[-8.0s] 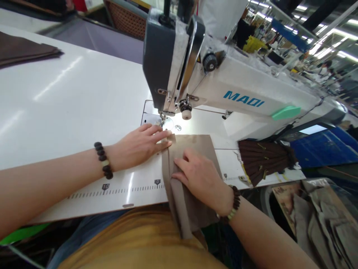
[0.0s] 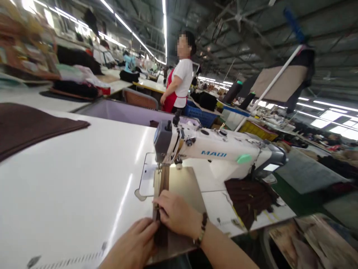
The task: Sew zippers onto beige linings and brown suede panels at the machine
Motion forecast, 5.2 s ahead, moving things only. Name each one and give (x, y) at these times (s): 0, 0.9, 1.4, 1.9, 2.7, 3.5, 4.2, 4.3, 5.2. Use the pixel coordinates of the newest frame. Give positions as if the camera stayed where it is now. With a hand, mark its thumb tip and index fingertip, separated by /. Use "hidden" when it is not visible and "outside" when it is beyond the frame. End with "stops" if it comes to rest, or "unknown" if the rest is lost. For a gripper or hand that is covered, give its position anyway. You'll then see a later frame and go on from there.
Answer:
beige lining piece: (180, 196) (179, 212) (178, 212) (182, 228) (183, 221) (182, 216) (182, 213) (183, 214) (181, 211)
brown zipper with brass pull: (163, 200) (165, 211) (165, 212) (165, 232) (164, 225) (164, 217) (165, 214) stops
right hand: (160, 214)/(153, 212) (167, 201)/(164, 193) (165, 198)/(164, 182) (164, 212)/(160, 195) (165, 208)/(160, 190) (163, 198)/(160, 182) (164, 193)/(159, 184) (164, 193)/(159, 184) (165, 193)/(161, 180)

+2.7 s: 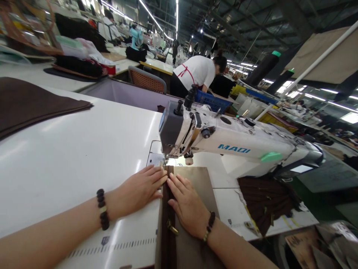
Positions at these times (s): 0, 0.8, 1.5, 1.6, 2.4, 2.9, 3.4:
beige lining piece: (189, 217) (189, 210) (190, 211) (190, 211) (188, 208) stops
brown zipper with brass pull: (168, 218) (168, 209) stops
left hand: (163, 193)/(168, 179) (162, 184)/(167, 170) outside/(178, 263) outside/(177, 263) outside/(169, 263) outside/(171, 265) outside/(171, 264)
right hand: (170, 200)/(166, 180) (169, 189)/(166, 172) (169, 184)/(165, 173) (169, 184)/(164, 174) (170, 184)/(166, 169) stops

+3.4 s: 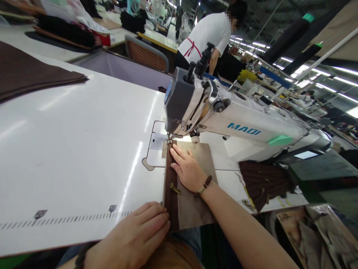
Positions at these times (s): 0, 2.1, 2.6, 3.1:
brown suede panel with slot: (25, 72) hidden (44, 130) (85, 176)

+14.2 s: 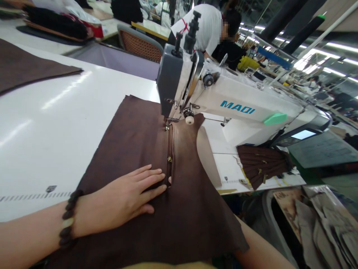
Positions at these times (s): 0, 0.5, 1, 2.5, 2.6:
beige lining piece: (206, 155) (205, 155) (205, 153) (204, 146) (204, 144)
brown zipper with brass pull: (170, 155) (170, 155) (170, 155) (171, 147) (172, 145)
brown suede panel with slot: (159, 183) (158, 182) (158, 181) (161, 167) (161, 165)
left hand: (156, 204)/(168, 187) (161, 214)/(170, 190) (164, 215)/(170, 191) (167, 196)/(173, 177) (166, 191)/(172, 173)

